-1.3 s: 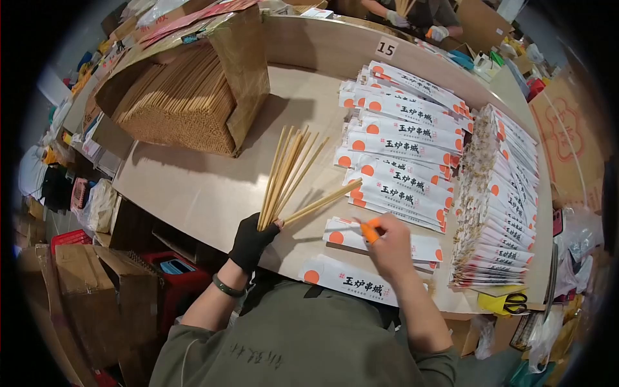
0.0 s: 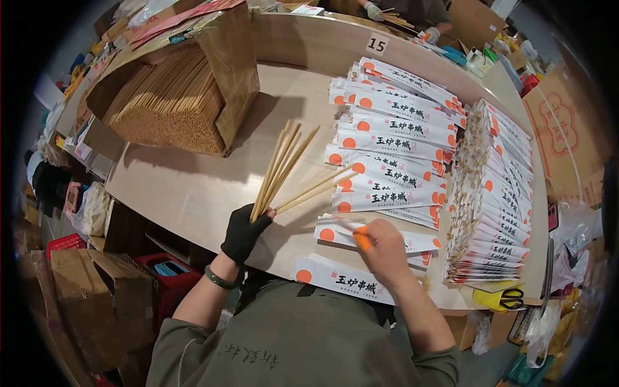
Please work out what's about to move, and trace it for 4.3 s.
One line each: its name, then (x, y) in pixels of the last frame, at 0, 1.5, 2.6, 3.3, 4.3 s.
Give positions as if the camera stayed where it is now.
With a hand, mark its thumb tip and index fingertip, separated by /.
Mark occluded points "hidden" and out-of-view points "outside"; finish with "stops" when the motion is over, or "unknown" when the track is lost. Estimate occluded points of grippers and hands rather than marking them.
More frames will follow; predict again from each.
bunch of bamboo chopsticks: (279, 176) (276, 184) (283, 146) (287, 179) (277, 184)
white printed chopstick sleeve: (379, 230) (391, 201) hidden hidden hidden
white printed chopstick sleeve: hidden (386, 214) (381, 176) (384, 171) (384, 171)
white printed chopstick sleeve: hidden hidden (373, 237) (378, 237) (393, 223)
left hand: (270, 214)/(271, 215) (267, 217)/(265, 217) (289, 186)/(290, 176) (268, 206)/(270, 208) (257, 220)/(251, 215)
right hand: (356, 241)/(361, 235) (370, 220)/(381, 225) (357, 205)/(361, 198) (348, 245)/(350, 239) (371, 224)/(378, 224)

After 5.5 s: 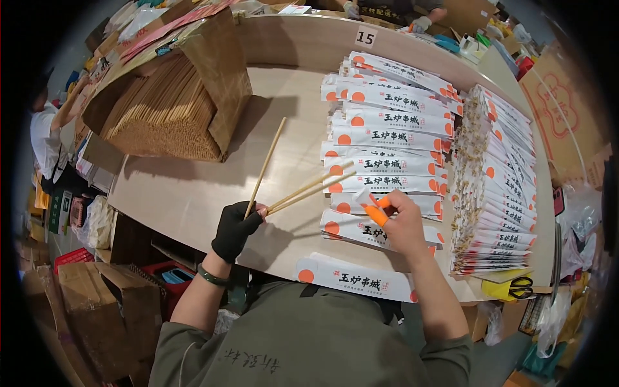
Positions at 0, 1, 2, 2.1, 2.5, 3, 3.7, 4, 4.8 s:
bunch of bamboo chopsticks: (282, 186) (145, 125) (185, 77) (191, 81) (286, 177) (272, 143) (269, 155) (263, 160) (278, 122)
white printed chopstick sleeve: (385, 207) (398, 171) (399, 189) stops
white printed chopstick sleeve: (377, 232) (377, 232) (377, 232) (377, 232) (377, 232) (377, 232) (380, 234) (378, 228) (373, 210)
left hand: (263, 213)/(265, 217) (148, 162)/(149, 161) (187, 92)/(185, 99) (195, 107)/(199, 107) (297, 207)/(278, 187) (300, 210)/(300, 196) (286, 205)/(283, 205) (269, 207)/(260, 200) (312, 192)/(308, 190)
right hand: (369, 212)/(379, 213) (403, 172)/(398, 158) (365, 211)/(367, 199) (349, 214)/(350, 202) (256, 194)/(270, 154) (321, 173)/(337, 141) (350, 245)/(348, 235) (354, 225)/(360, 221) (334, 214)/(333, 203)

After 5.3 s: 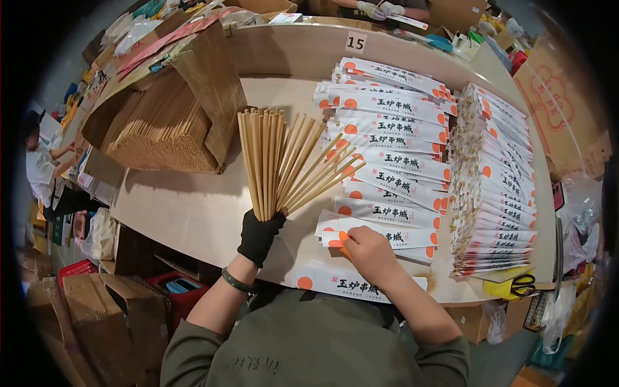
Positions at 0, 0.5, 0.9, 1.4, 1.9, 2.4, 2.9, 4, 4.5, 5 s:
bunch of bamboo chopsticks: (279, 164) (271, 174) (296, 135) (275, 160) (259, 173) (276, 181) (279, 150) (260, 139) (240, 140) (265, 137)
white printed chopstick sleeve: (377, 234) (384, 215) (363, 218) (373, 201) (373, 201) (373, 201) hidden hidden hidden hidden
white printed chopstick sleeve: hidden (378, 239) (378, 239) (379, 238) (383, 215) (387, 222) (375, 196) (375, 196) hidden hidden
white printed chopstick sleeve: hidden hidden hidden hidden (374, 237) (374, 237) (378, 236) (405, 188) (394, 184) (385, 182)
left hand: (284, 214)/(282, 214) (264, 227)/(258, 217) (313, 196)/(310, 196) (286, 210)/(282, 208) (262, 224)/(261, 217) (254, 220)/(249, 205) (289, 200)/(286, 203) (275, 200)/(272, 195) (288, 187)/(292, 182) (294, 183)/(292, 179)
right hand: (346, 251)/(346, 241) (366, 220)/(374, 218) (323, 232)/(325, 222) (355, 251)/(351, 245) (365, 222)/(373, 223) (365, 228)/(370, 223) (349, 250)/(347, 237) (377, 188)/(383, 185) (345, 200)/(349, 197) (338, 196)/(339, 188)

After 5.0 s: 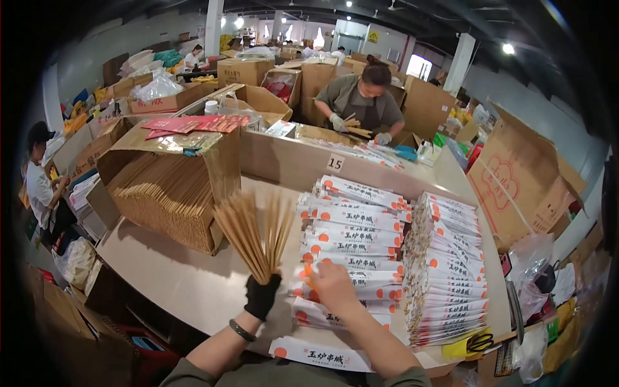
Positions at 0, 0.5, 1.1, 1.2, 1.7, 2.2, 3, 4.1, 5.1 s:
bunch of bamboo chopsticks: (256, 234) (262, 261) (247, 260) (246, 262) (278, 243) (247, 254) (259, 240) (237, 256) (248, 251)
white printed chopstick sleeve: (340, 315) (339, 323) (341, 305) (346, 303) (334, 300) (351, 277) (351, 277) hidden hidden
white printed chopstick sleeve: hidden hidden (340, 319) (340, 319) (340, 319) (339, 319) (329, 304) (348, 270) (348, 270)
white printed chopstick sleeve: hidden hidden hidden hidden hidden hidden (342, 321) (347, 299) (357, 310)
left hand: (275, 275)/(274, 271) (262, 289)/(256, 283) (247, 295)/(241, 292) (245, 298)/(238, 294) (279, 297)/(277, 291) (253, 290)/(253, 293) (274, 293)/(274, 288) (247, 302)/(246, 301) (234, 288)/(230, 283)
right hand: (310, 288)/(312, 282) (316, 333)/(311, 319) (330, 313)/(336, 312) (333, 309)/(340, 310) (301, 313)/(303, 304) (316, 333)/(315, 327) (301, 311)/(300, 302) (333, 305)/(341, 307) (343, 313)/(347, 310)

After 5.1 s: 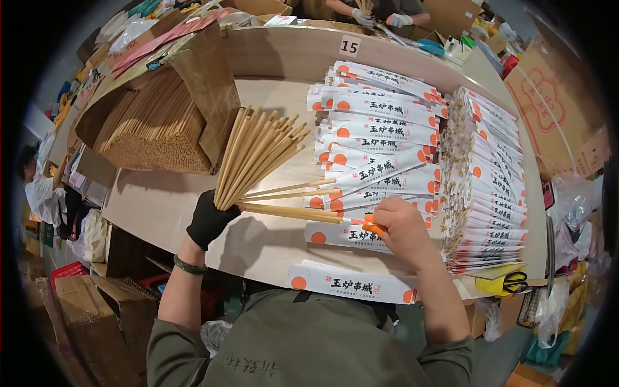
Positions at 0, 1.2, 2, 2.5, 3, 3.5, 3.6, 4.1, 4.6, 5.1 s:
bunch of bamboo chopsticks: (251, 160) (251, 156) (240, 168) (256, 170) (277, 156) (255, 167) (259, 170) (239, 140) (240, 127) (265, 153)
white printed chopstick sleeve: (389, 224) (382, 204) (382, 204) (382, 204) hidden hidden hidden hidden hidden hidden
white printed chopstick sleeve: (364, 237) (369, 236) (378, 212) (377, 225) (377, 206) (377, 206) (377, 206) hidden hidden hidden
white printed chopstick sleeve: hidden hidden (365, 239) (365, 239) (368, 233) (374, 210) (380, 209) (382, 182) (368, 183) (380, 174)
left hand: (240, 208)/(235, 202) (264, 208)/(267, 209) (246, 222)/(244, 223) (249, 218)/(246, 215) (268, 197)/(261, 194) (257, 221)/(253, 219) (254, 226)/(250, 221) (264, 197)/(266, 196) (287, 186)/(287, 184) (278, 203)/(280, 202)
right hand: (372, 227)/(377, 224) (342, 252)/(342, 240) (362, 222)/(374, 221) (354, 229)/(359, 222) (346, 248)/(339, 234) (360, 220)/(368, 220) (362, 218)/(371, 217) (370, 194)/(369, 181) (335, 208)/(340, 202) (336, 252)/(328, 239)

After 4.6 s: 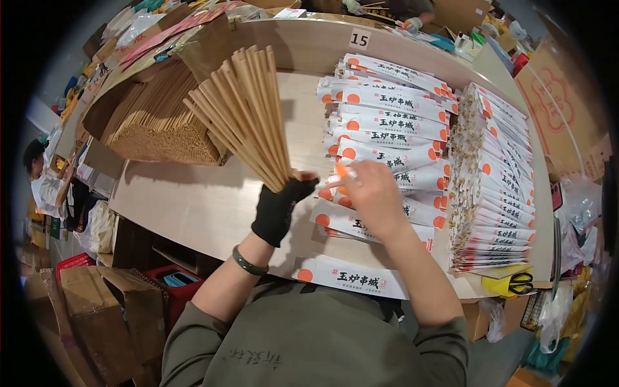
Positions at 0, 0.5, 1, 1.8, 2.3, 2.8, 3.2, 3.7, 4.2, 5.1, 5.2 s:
bunch of bamboo chopsticks: (250, 118) (274, 144) (256, 159) (258, 127) (265, 156) (265, 160) (265, 161) (255, 119) (253, 159) (267, 168) (270, 172)
white printed chopstick sleeve: (377, 176) (389, 167) (389, 167) hidden hidden hidden hidden hidden hidden hidden hidden
white printed chopstick sleeve: (371, 226) (372, 232) (385, 207) (384, 177) (384, 177) (384, 177) (384, 177) hidden hidden hidden hidden
white printed chopstick sleeve: hidden hidden (371, 231) (371, 231) (375, 232) (399, 200) (398, 207) (390, 162) (390, 171) stops
white printed chopstick sleeve: hidden hidden hidden hidden hidden (371, 230) (371, 230) (371, 230) (375, 228) (382, 200) (386, 201)
left hand: (295, 178)/(296, 176) (286, 195)/(289, 194) (264, 209)/(260, 208) (278, 182)/(277, 185) (270, 206)/(267, 203) (263, 215)/(258, 216) (252, 217)/(249, 212) (282, 180)/(281, 171) (261, 196)/(260, 194) (264, 211)/(257, 207) (262, 213)/(255, 209)
right hand: (343, 201)/(348, 195) (343, 245)/(336, 232) (366, 214)/(374, 215) (345, 229)/(341, 219) (346, 234)/(348, 229) (379, 205)/(387, 205) (376, 215)/(380, 210) (371, 188)/(363, 173) (348, 240)/(344, 231) (364, 206)/(373, 209) (366, 206)/(375, 208)

